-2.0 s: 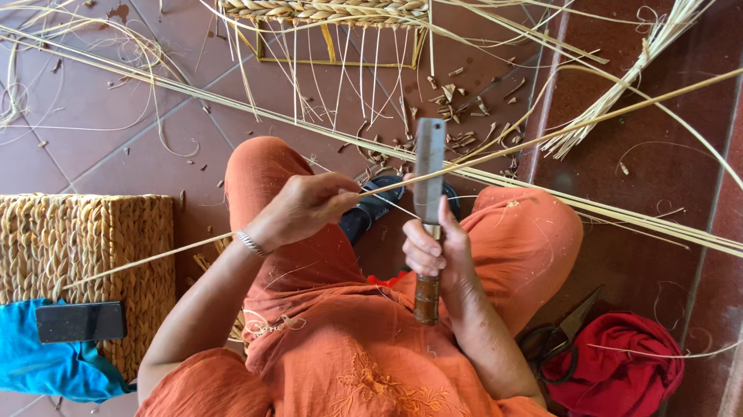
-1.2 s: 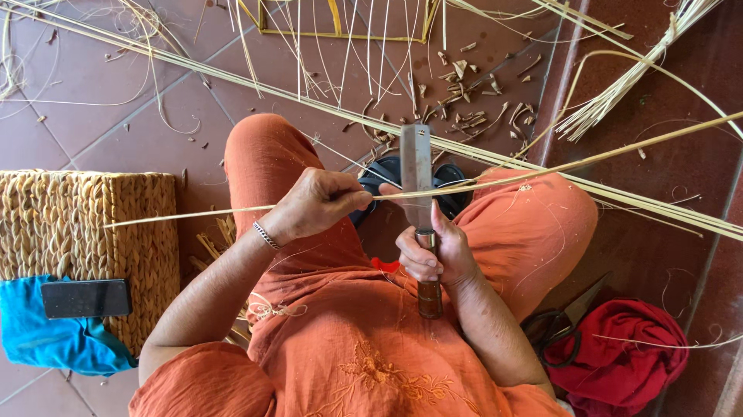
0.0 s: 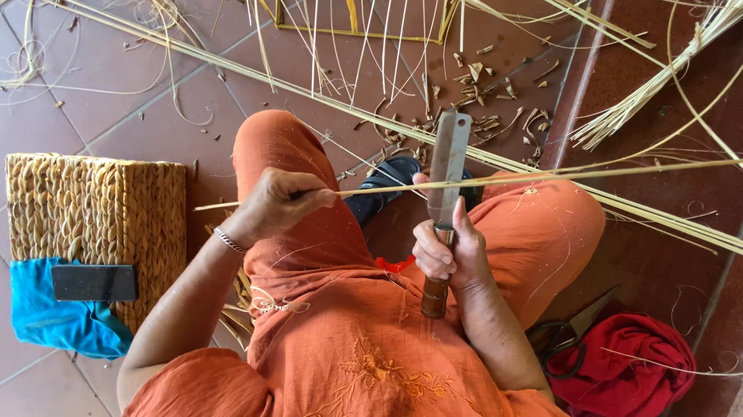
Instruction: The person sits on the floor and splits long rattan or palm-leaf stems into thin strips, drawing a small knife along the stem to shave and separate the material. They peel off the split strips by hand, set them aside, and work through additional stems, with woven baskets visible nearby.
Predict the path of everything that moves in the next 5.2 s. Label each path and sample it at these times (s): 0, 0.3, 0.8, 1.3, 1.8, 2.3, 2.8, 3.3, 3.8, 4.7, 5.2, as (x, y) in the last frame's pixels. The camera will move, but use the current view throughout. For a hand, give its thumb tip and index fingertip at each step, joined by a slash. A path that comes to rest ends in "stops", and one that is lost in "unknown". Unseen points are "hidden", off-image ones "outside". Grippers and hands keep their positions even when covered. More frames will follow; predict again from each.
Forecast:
small knife with wooden handle: (442, 217) (397, 231) (376, 180) (375, 193) (394, 208) (424, 202) (507, 174) (522, 80) (480, 100) (440, 216) (556, 328)
long rattan stem: (470, 182) (472, 194) (483, 161) (566, 204) (497, 60) (473, 46) (481, 43) (486, 89) (472, 133) (473, 155) (464, 124)
thin split rattan strip: (604, 162) (612, 169) (613, 131) (602, 71) (592, 12) outside outside outside outside outside (726, 387)
left hand: (332, 198)/(332, 198) (369, 210)/(370, 207) (429, 199)/(447, 146) (608, 247)/(609, 234) (515, 113)/(522, 86) (277, 50)/(274, 40) (263, 61)/(265, 55) (274, 71)/(280, 78) (433, 96)/(443, 91) (432, 51)/(442, 44) (388, 49)/(394, 43)
right hand: (466, 200)/(415, 180) (414, 208)/(366, 200) (392, 182)/(379, 191) (391, 150)/(375, 155) (406, 185)/(385, 177) (445, 201)/(420, 169) (549, 156)/(506, 127) (563, 47)/(513, 15) (510, 69)/(456, 50) (461, 208)/(440, 183) (541, 317)/(603, 328)

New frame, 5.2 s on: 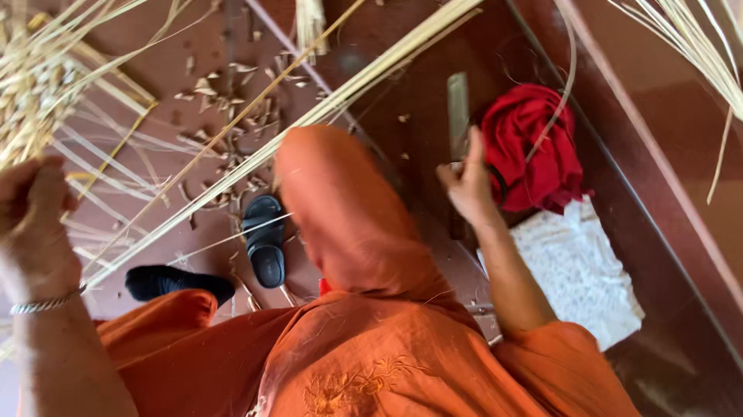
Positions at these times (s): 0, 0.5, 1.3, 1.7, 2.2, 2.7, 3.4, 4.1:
small knife with wooden handle: (459, 156) (418, 131) stops
large black-handled scissors: (490, 174) (483, 165) (473, 110) (202, 243) (146, 223) (198, 183) (402, 113) (430, 91)
thin split rattan strip: (571, 58) (566, 91) outside outside outside outside outside outside
left hand: (53, 171)/(51, 161) (72, 169)/(81, 161) (31, 137)/(20, 133) (38, 160)/(27, 156) (54, 179)/(38, 179) (14, 174)/(5, 169) outside unknown
right hand: (440, 164)/(477, 119) (436, 162)/(460, 126) (470, 126)/(453, 113) (239, 207)/(201, 258) (175, 196)/(143, 229) (216, 164)/(185, 188) (385, 128)/(397, 97) (533, 97)/(552, 93)

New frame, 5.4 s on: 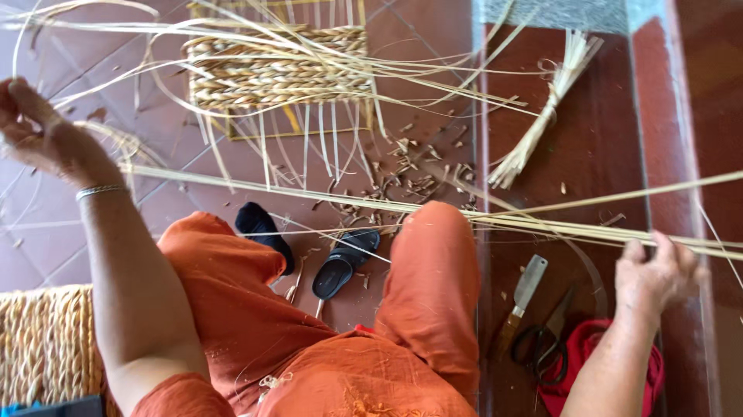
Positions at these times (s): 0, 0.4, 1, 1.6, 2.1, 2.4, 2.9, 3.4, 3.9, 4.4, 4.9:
thin split rattan strip: (453, 182) (427, 152) (383, 101) (442, 78) (487, 61) (488, 78) (486, 100) (464, 95) (407, 27) (503, 99) (455, 88)
right hand: (627, 241)/(641, 234) (434, 180)/(455, 115) (406, 123)/(412, 103) (404, 107)/(419, 89) (393, 126)/(388, 130) (423, 109)/(412, 112) (422, 122)/(414, 124) (606, 107)/(603, 98) (577, 107)/(543, 112) (486, 95)/(473, 97) (396, 119)/(397, 97)

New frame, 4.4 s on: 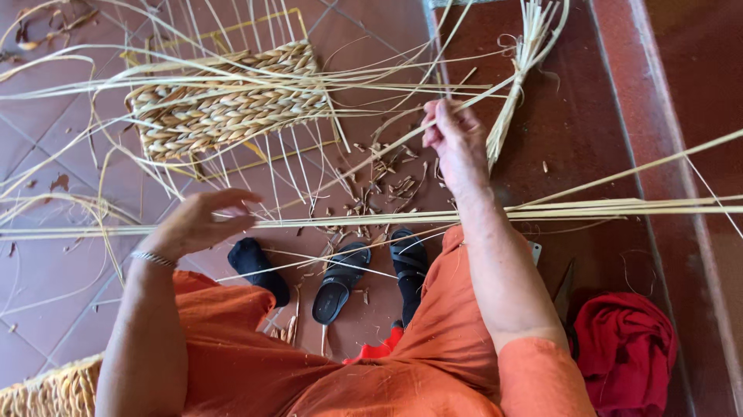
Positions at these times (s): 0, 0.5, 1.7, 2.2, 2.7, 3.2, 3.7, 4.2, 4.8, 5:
thin split rattan strip: (459, 108) (405, 110) (394, 115) (363, 82) (419, 123) (398, 99) (411, 116) (400, 82) (394, 129) (384, 135)
left hand: (257, 220)/(264, 199) (332, 180)/(336, 175) (216, 167)/(220, 164) (230, 168)/(234, 155) (279, 191)/(283, 185) (334, 179)/(338, 173) (338, 170)/(341, 172) (311, 170)/(312, 168) (323, 184)/(319, 180) (329, 185)/(330, 177)
right hand: (441, 106)/(428, 110) (350, 157)/(347, 132) (586, 83)/(584, 83) (475, 93)/(462, 91) (443, 101)/(437, 92) (372, 149)/(366, 129) (380, 147)/(377, 155) (524, 86)/(520, 89) (403, 126)/(397, 130) (383, 143)/(382, 151)

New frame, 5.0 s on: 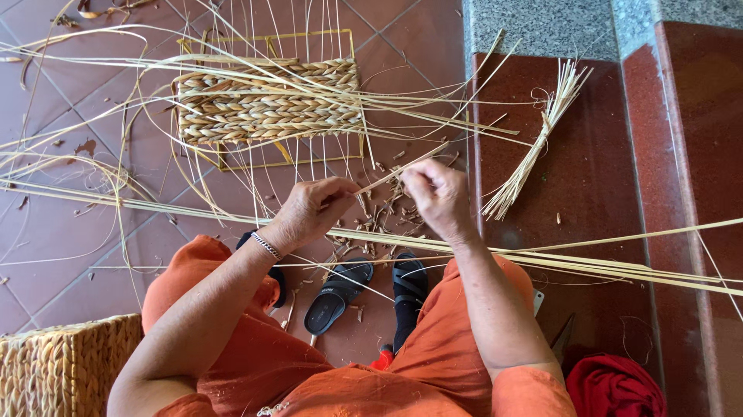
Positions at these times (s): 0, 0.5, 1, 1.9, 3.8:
thin split rattan strip: (412, 163) (418, 160) (407, 143) (405, 177) hidden
left hand: (352, 201)/(353, 193) (362, 195)/(363, 189) (351, 187)/(358, 177) (172, 173)/(172, 173) (266, 355)/(276, 316)
right hand: (409, 171)/(407, 179) (407, 171)/(409, 186) (439, 167)/(465, 154) (654, 193)/(653, 197) (490, 283)/(491, 251)

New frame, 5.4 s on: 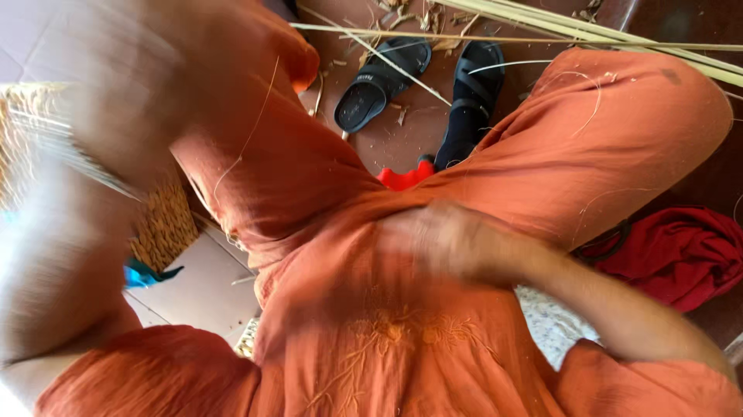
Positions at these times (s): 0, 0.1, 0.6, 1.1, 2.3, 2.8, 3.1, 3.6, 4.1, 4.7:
small knife with wooden handle: hidden hidden (634, 185) (634, 185) (634, 185) (634, 185) (634, 185) (634, 185) (634, 185) (605, 194)
long rattan stem: (580, 42) (580, 42) (580, 42) (580, 42) (704, 58) outside outside outside hidden hidden
right hand: (416, 264)/(397, 236) (428, 212)/(425, 196) (466, 248)/(450, 219) (489, 194)/(510, 155) (583, 7)/(563, 15) outside outside outside outside (571, 183)/(610, 189)

